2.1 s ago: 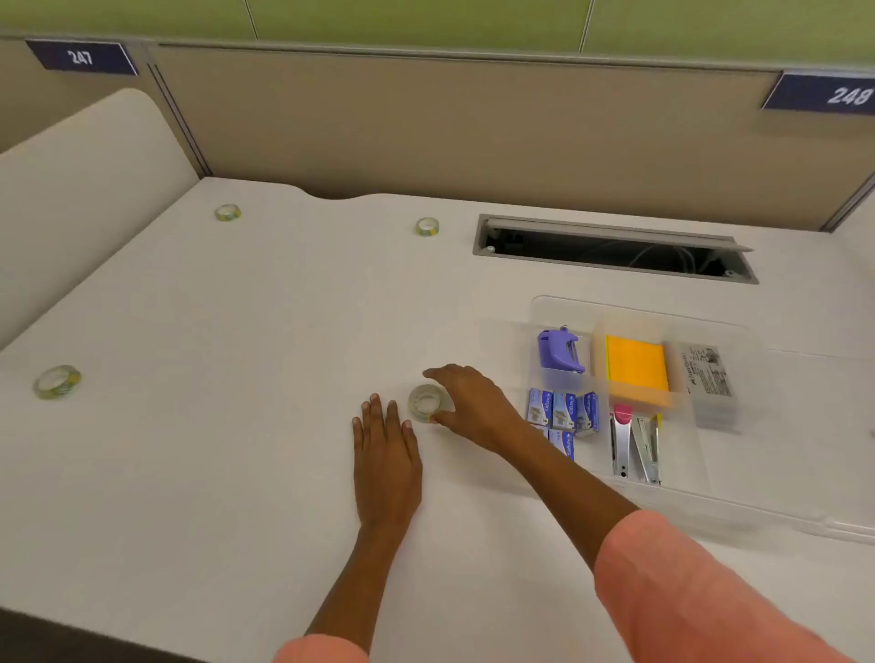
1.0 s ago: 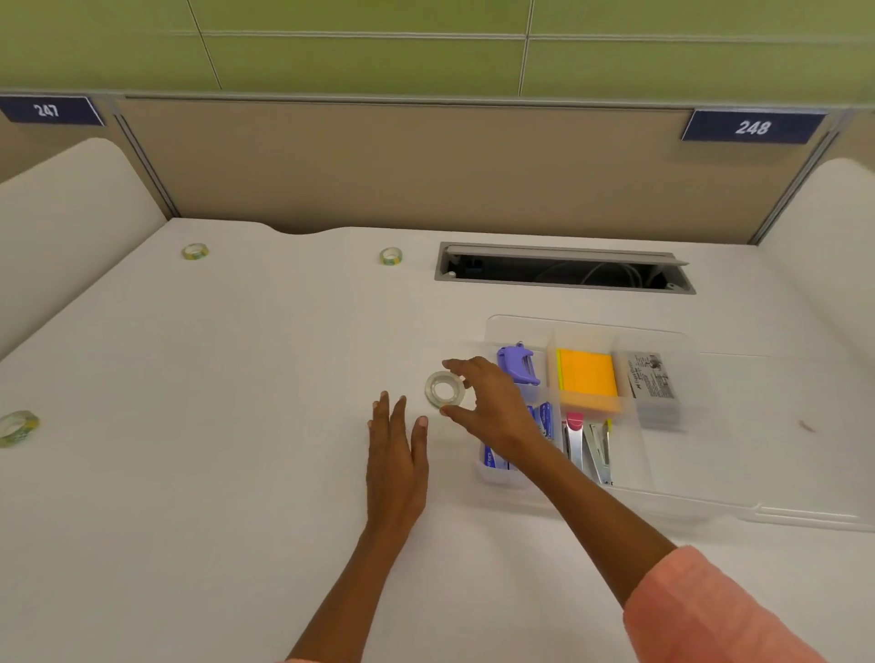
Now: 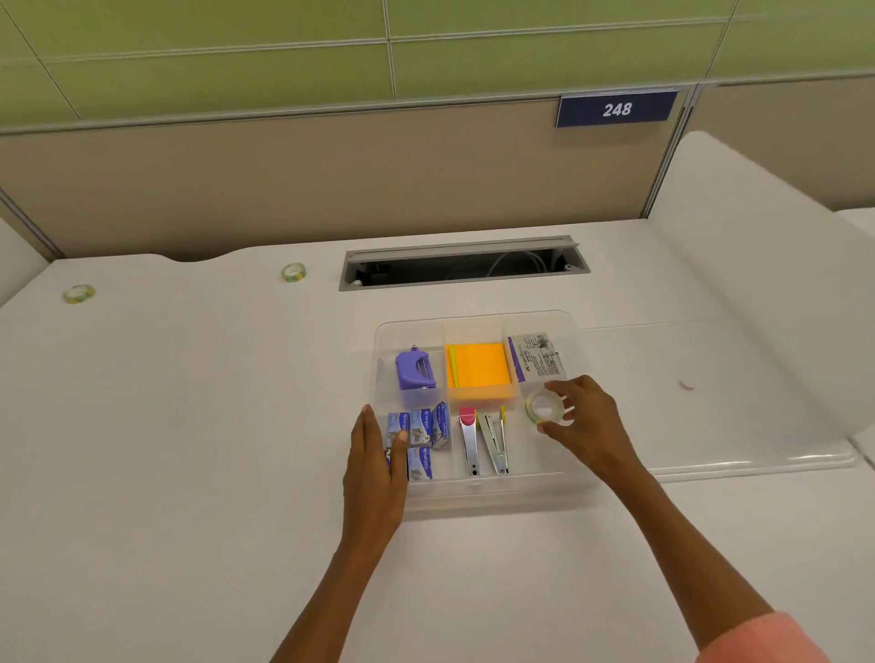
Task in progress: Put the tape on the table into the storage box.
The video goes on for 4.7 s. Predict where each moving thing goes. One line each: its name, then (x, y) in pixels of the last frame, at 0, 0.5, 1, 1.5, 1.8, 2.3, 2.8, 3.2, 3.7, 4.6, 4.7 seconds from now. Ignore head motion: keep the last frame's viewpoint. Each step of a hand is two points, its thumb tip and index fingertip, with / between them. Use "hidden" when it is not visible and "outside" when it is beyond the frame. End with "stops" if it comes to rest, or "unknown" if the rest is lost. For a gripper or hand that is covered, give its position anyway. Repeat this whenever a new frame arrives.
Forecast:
left hand: (398, 436)/(366, 405) (399, 437)/(365, 405) (400, 436)/(365, 403) (403, 436)/(365, 403) (406, 433)/(366, 402) (335, 414)/(311, 388) (271, 363)/(256, 346) (260, 329)/(247, 316) (272, 313)/(252, 299) stops
right hand: (538, 430)/(548, 386) (535, 436)/(544, 395) (536, 437)/(542, 401) (536, 438)/(541, 401) (536, 436)/(540, 397) (471, 375)/(464, 356) (338, 331)/(336, 318) (306, 302)/(308, 287) (292, 280)/(301, 261) (284, 280)/(301, 262) (284, 281)/(300, 264)

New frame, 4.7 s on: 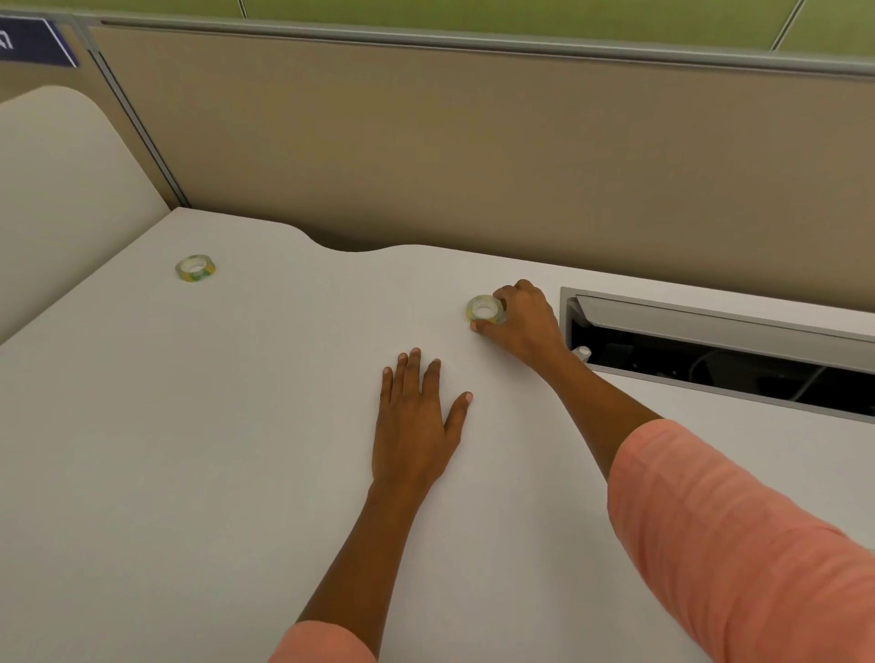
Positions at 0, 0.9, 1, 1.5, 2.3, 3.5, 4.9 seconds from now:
small roll of clear tape: (484, 310) (608, 372) (657, 402) outside outside outside hidden
left hand: (464, 390)/(433, 352) (594, 506)/(548, 438) (628, 548)/(575, 468) outside outside outside outside/(253, 639)
right hand: (474, 323)/(497, 298) (596, 402)/(623, 347) (641, 433)/(668, 372) outside outside outside outside/(510, 628)

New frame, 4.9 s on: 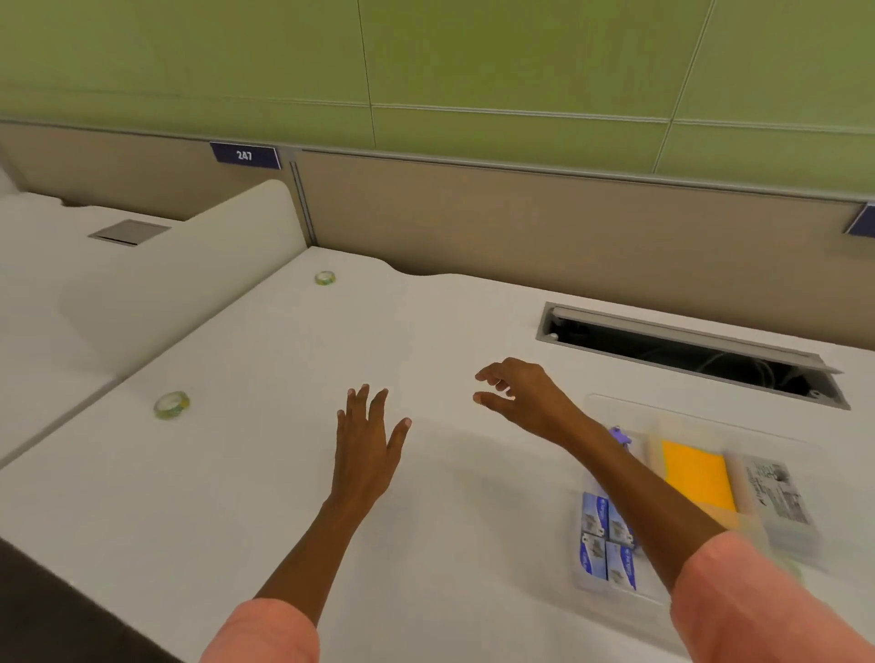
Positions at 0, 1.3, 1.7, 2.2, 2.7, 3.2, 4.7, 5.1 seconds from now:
small roll of clear tape: (324, 276) (324, 276) (324, 276) (323, 281) (321, 290) (348, 311) (853, 566) (848, 587)
left hand: (400, 413)/(377, 385) (322, 340)/(299, 325) (322, 339)/(299, 324) (322, 339)/(299, 323) (323, 342)/(300, 326) (329, 361)/(313, 347) (681, 514)/(660, 471) (678, 515)/(658, 481)
right hand: (471, 394)/(473, 377) (336, 296)/(340, 285) (323, 286)/(328, 274) (321, 285)/(327, 281) (314, 297)/(325, 281) (343, 322)/(360, 299) (827, 583)/(840, 533) (820, 598)/(831, 554)

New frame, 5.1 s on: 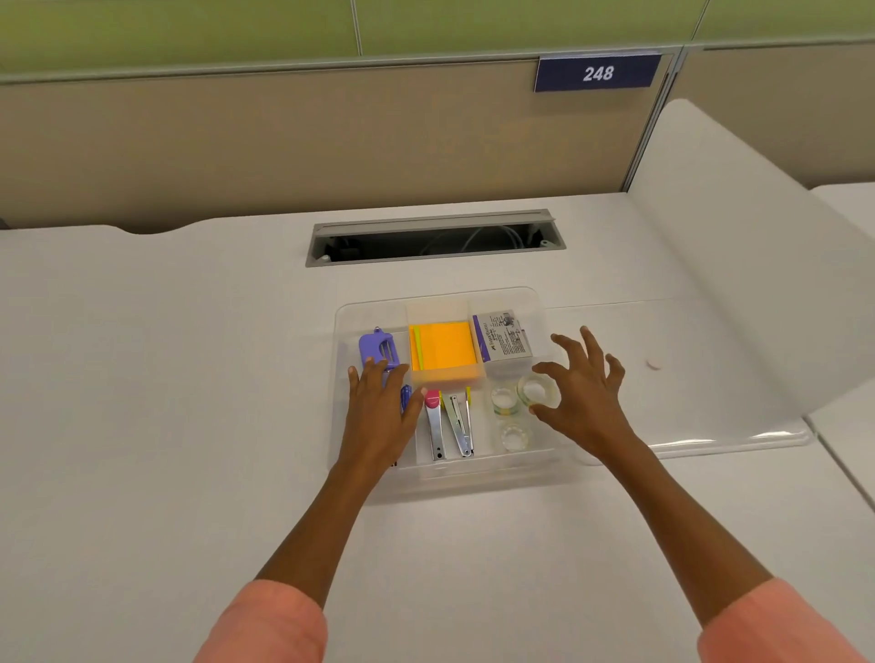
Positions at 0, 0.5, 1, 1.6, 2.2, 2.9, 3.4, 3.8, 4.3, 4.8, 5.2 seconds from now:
small roll of clear tape: outside outside outside outside outside outside outside outside outside outside (3, 419)
left hand: (419, 388)/(406, 364) (420, 389)/(405, 363) (420, 389)/(404, 364) (419, 386)/(402, 359) (241, 444)/(224, 415) outside outside outside outside outside outside
right hand: (530, 406)/(536, 370) (526, 405)/(531, 372) (521, 409)/(519, 368) (522, 404)/(512, 376) (328, 402)/(312, 384) outside outside outside outside outside outside

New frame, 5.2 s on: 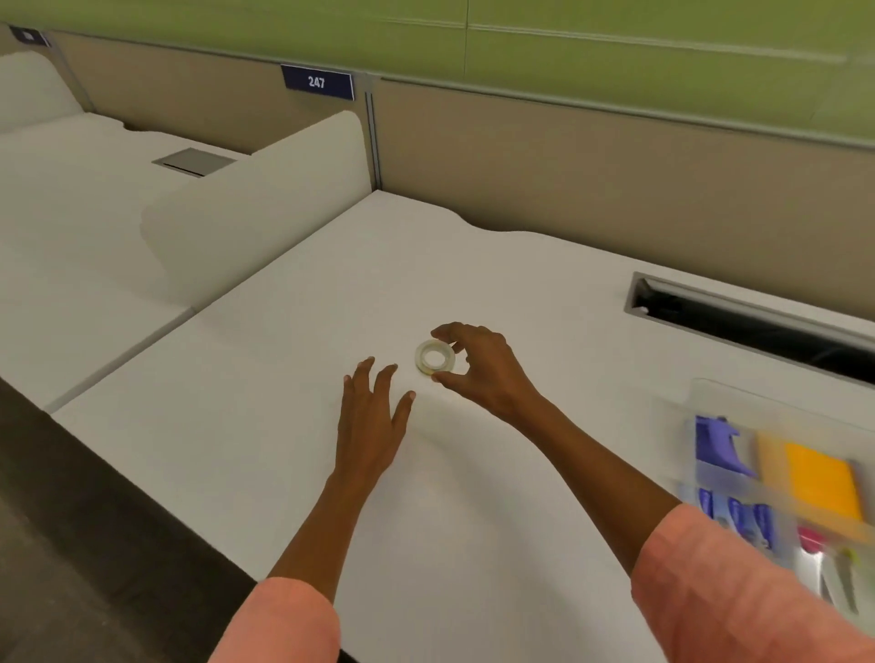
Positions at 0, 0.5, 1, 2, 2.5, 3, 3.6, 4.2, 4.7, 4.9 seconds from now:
small roll of clear tape: (435, 358) (657, 405) outside outside outside outside outside stops
left hand: (409, 392)/(391, 365) (629, 440)/(608, 396) (807, 516)/(773, 455) outside outside outside outside outside outside outside
right hand: (431, 377)/(434, 335) (659, 431)/(672, 380) outside outside outside outside outside outside outside outside

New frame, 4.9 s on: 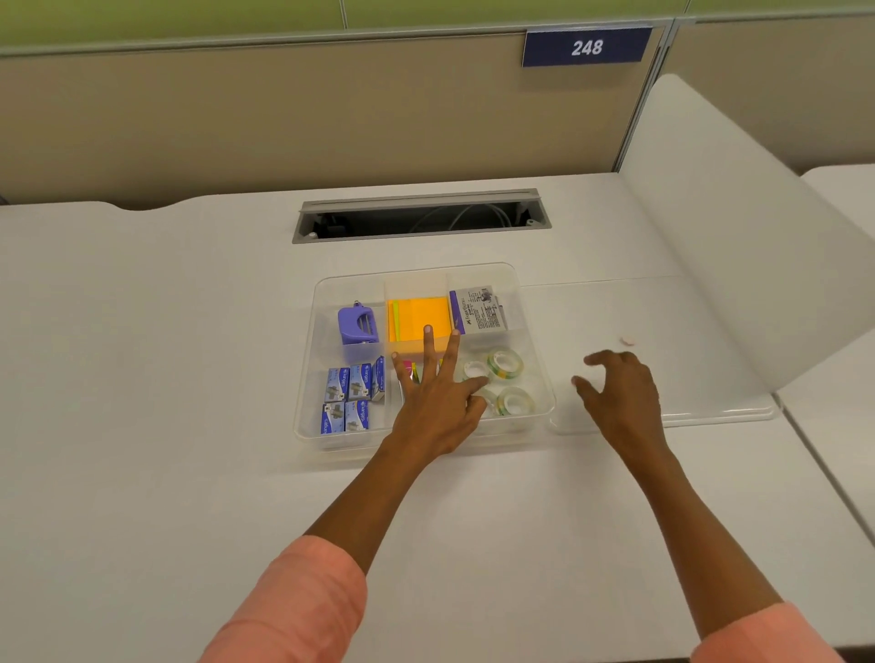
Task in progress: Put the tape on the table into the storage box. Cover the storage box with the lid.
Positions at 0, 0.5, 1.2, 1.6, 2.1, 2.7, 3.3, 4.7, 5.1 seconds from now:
clear plastic box lid: (637, 349) (637, 349) (637, 335) (628, 155) (457, 225) (427, 309) (424, 340) (423, 343) (432, 351)
left hand: (483, 391)/(487, 373) (467, 376)/(470, 350) (427, 367)/(423, 336) (411, 334)/(405, 307) (324, 285)/(323, 281) (303, 354)/(297, 347) (299, 400)/(290, 385) (309, 337)/(296, 321) (356, 296)/(337, 266)
right hand: (577, 386)/(590, 371) (551, 440)/(569, 428) (615, 390)/(597, 368) (678, 217)/(684, 216) (557, 276)/(588, 265) (544, 340)/(556, 339) (546, 400)/(554, 392) (510, 323)/(532, 292) (471, 290)/(490, 254)

